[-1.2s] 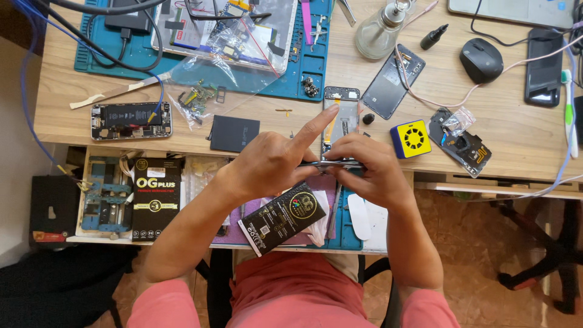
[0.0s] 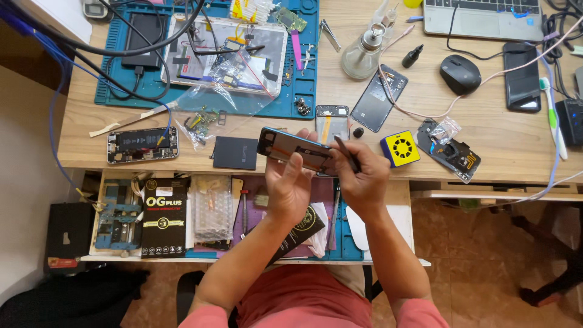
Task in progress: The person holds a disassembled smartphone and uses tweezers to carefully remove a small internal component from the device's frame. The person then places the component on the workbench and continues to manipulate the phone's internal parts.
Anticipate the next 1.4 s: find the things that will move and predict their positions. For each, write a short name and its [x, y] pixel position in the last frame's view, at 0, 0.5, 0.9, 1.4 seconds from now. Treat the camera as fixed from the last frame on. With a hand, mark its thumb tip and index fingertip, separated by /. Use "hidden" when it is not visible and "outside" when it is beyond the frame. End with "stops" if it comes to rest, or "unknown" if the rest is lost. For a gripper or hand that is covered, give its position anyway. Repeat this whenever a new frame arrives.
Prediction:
disassembled smartphone with blue edge: [297, 151] [291, 146] [283, 148] [279, 149]
dark metal tweezers: [346, 153] [342, 151] [332, 144] [326, 153]
left hand: [300, 157]/[288, 126] [291, 140]/[279, 124] [282, 141]/[269, 126] [285, 145]/[266, 126]
right hand: [334, 149]/[335, 146] [327, 149]/[328, 149] [319, 149]/[318, 148] [311, 153]/[311, 151]

